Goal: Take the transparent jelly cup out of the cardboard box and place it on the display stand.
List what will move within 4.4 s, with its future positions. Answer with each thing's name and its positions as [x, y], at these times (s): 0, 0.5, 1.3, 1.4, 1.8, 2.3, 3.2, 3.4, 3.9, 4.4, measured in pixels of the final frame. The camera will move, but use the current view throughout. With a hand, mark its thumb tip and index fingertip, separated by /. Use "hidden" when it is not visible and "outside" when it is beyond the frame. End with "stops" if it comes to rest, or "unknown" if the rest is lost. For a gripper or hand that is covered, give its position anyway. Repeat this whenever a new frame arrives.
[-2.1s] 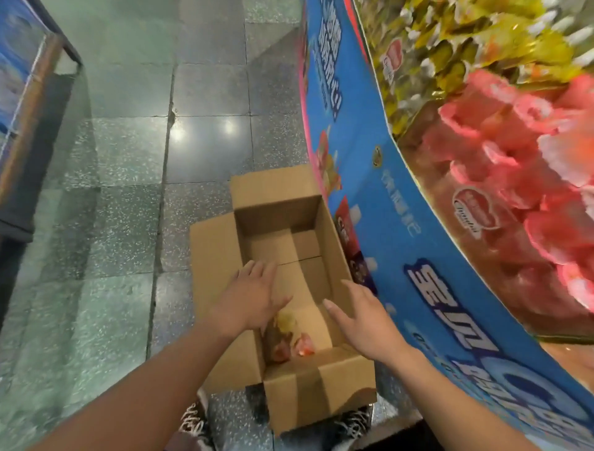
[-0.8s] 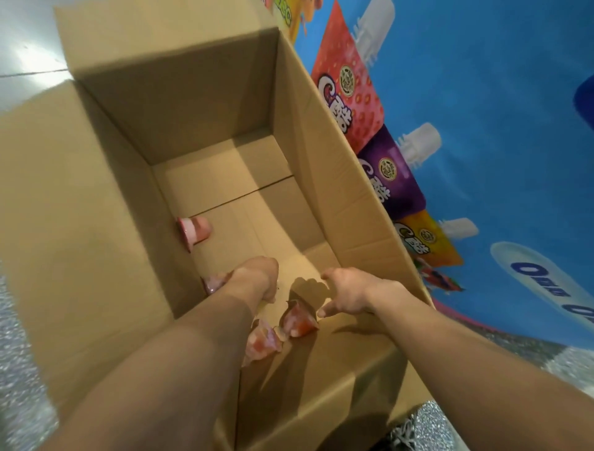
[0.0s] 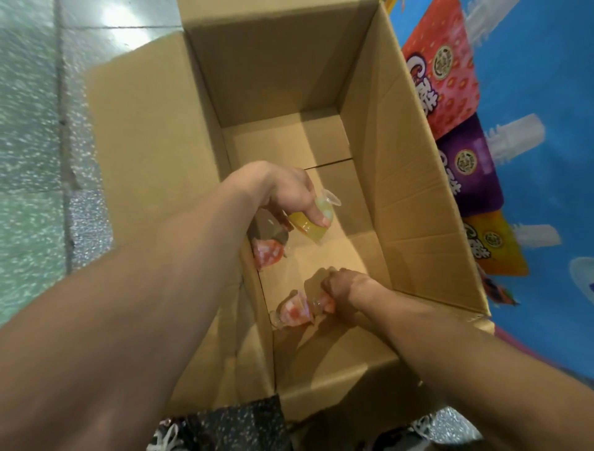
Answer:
yellow transparent jelly cup: [314, 219] [306, 214] [297, 197] [294, 199] [293, 197] [289, 200] [287, 192] [275, 195] [277, 143] hidden
transparent jelly cup with red filling: [325, 303] [338, 275] [328, 303] [331, 304] [321, 315] [322, 314] [318, 307] [327, 287] [428, 232] hidden
transparent jelly cup with red filling: [294, 311] [294, 311] [294, 311] [294, 311] [297, 315] [295, 312] [288, 298] [295, 274] [376, 186] hidden
left hand: [327, 224]/[317, 213] [319, 214]/[313, 213] [331, 190]/[310, 191] [325, 191]/[307, 189] [321, 189]/[302, 187] [318, 192]/[301, 187] [314, 182]/[299, 179] [301, 183]/[290, 181] [357, 109]/[322, 112] unknown
right hand: [336, 313]/[328, 290] [335, 282]/[331, 264] [296, 289]/[309, 292] [300, 292]/[312, 291] [297, 311]/[304, 305] [293, 303]/[300, 301] [299, 293]/[304, 296] [306, 266]/[312, 269] [402, 162]/[384, 187] unknown

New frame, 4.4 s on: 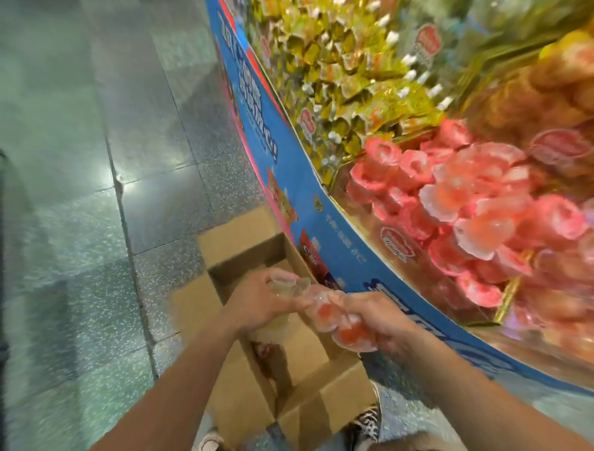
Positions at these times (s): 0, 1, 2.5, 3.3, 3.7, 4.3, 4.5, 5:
yellow transparent jelly cup: [286, 290] outside outside outside outside outside outside hidden
transparent jelly cup with red filling: [355, 335] outside outside outside outside outside outside outside
transparent jelly cup with red filling: [323, 310] outside outside outside outside outside outside outside
left hand: [314, 303]/[300, 284] outside outside outside outside outside outside outside
right hand: [329, 299]/[336, 322] outside outside outside outside outside outside outside

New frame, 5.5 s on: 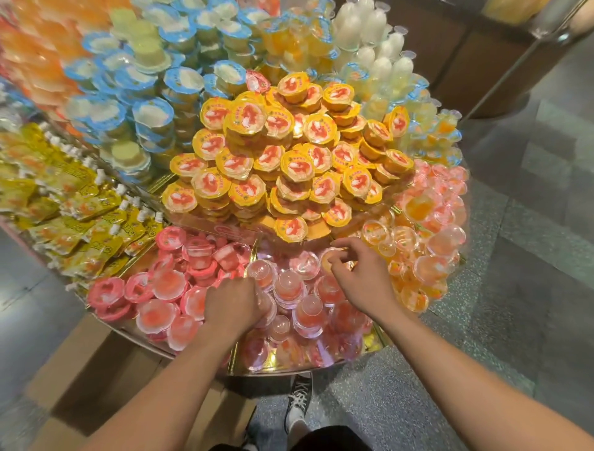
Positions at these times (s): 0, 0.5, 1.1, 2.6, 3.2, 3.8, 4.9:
yellow transparent jelly cup: hidden hidden [211, 302] [491, 233] [455, 209] [418, 230] hidden
left hand: [259, 299]/[248, 299] [257, 304]/[238, 298] [249, 320]/[232, 264] [462, 285]/[431, 220] [435, 251]/[399, 203] [415, 251]/[377, 219] [429, 244]/[367, 206]
right hand: [335, 255]/[332, 245] [321, 258]/[317, 248] [238, 282]/[239, 287] [506, 220]/[504, 221] [464, 201]/[469, 206] [413, 217]/[419, 224] [423, 217]/[412, 184]

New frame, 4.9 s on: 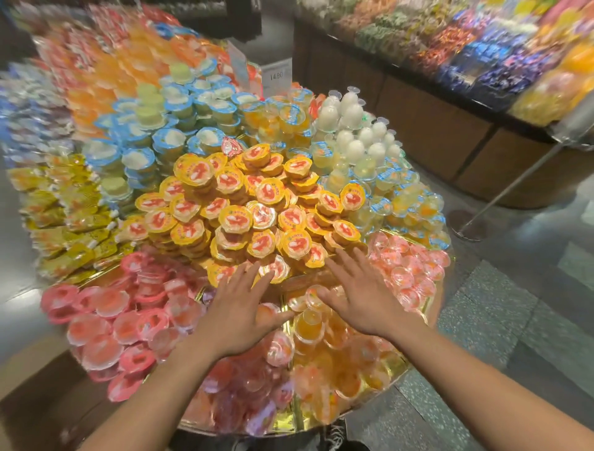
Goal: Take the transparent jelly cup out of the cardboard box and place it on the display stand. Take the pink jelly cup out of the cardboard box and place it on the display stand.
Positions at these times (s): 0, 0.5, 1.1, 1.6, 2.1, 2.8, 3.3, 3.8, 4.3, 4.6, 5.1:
transparent jelly cup with red filling: hidden hidden hidden [77, 440] [77, 440] [77, 440] [77, 440] [83, 440] [98, 430] [104, 421] [82, 422]
pink jelly cup: hidden hidden hidden [56, 439] [56, 439] [56, 439] [56, 439] [62, 440] [67, 436] [64, 442] [47, 421]
left hand: [288, 315]/[273, 267] [178, 385]/[173, 304] outside outside outside [33, 424]/[32, 401] [74, 422]/[70, 416] [72, 431]/[70, 428] [73, 436]/[78, 427] [74, 439]/[77, 431] [55, 422]/[55, 409]
right hand: [318, 289]/[326, 255] [233, 345]/[244, 286] outside outside outside [41, 434]/[63, 407] [75, 445]/[88, 420] [85, 450]/[93, 430] [105, 437]/[108, 429] [110, 422]/[115, 415] [89, 418]/[96, 415]

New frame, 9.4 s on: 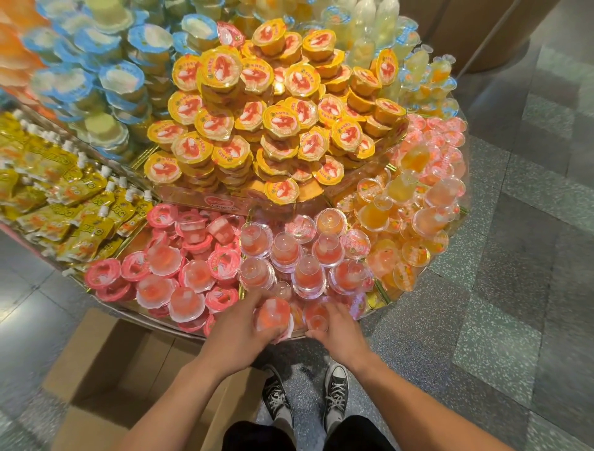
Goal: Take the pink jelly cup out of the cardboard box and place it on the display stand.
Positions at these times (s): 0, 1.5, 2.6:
pink jelly cup: [274, 317] [347, 267] [218, 245]
left hand: [284, 330]/[275, 298] [370, 288]/[354, 249] [221, 319]/[178, 289]
right hand: [305, 331]/[319, 303] [355, 264]/[363, 248] [221, 249]/[234, 246]

